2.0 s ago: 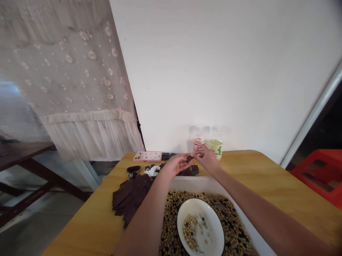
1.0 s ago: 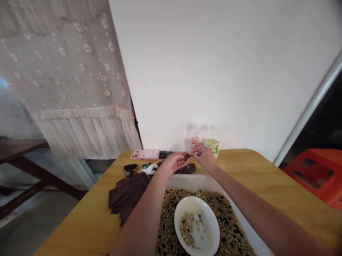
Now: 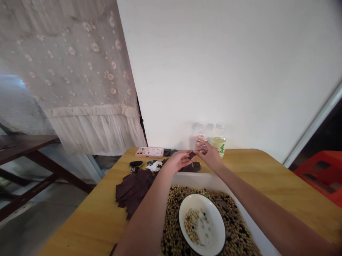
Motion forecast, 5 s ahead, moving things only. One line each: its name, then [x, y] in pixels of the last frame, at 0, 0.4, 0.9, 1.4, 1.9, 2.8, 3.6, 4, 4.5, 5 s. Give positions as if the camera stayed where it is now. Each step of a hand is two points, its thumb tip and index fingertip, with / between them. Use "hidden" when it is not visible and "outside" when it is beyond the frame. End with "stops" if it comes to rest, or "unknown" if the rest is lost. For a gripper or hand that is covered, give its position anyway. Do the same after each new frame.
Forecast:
right hand: [195, 151]/[198, 148] [195, 151]/[198, 148] [196, 151]/[200, 151] [196, 151]/[202, 153] [198, 149]/[204, 151] [197, 150]/[204, 152] [194, 153]/[201, 155] [196, 151]/[202, 153] [199, 149]/[206, 151] [198, 150]/[206, 152]

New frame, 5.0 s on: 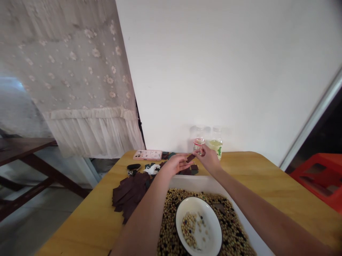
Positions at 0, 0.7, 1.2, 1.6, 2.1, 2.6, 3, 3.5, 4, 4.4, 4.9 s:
right hand: [195, 153]/[203, 155] [191, 156]/[197, 158] [193, 154]/[201, 156] [196, 152]/[203, 154] [192, 154]/[200, 156] [192, 155]/[195, 153] [191, 155]/[193, 150] stops

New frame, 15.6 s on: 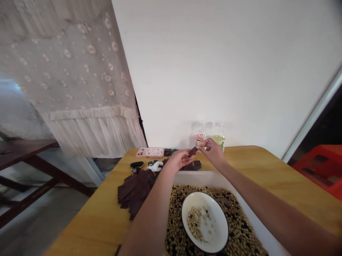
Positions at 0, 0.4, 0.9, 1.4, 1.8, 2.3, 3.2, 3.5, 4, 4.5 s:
right hand: [198, 146]/[204, 147] [197, 147]/[204, 147] [198, 147]/[204, 147] [197, 148]/[204, 148] [196, 148]/[202, 148] [195, 150]/[197, 150] [195, 149]/[198, 146] stops

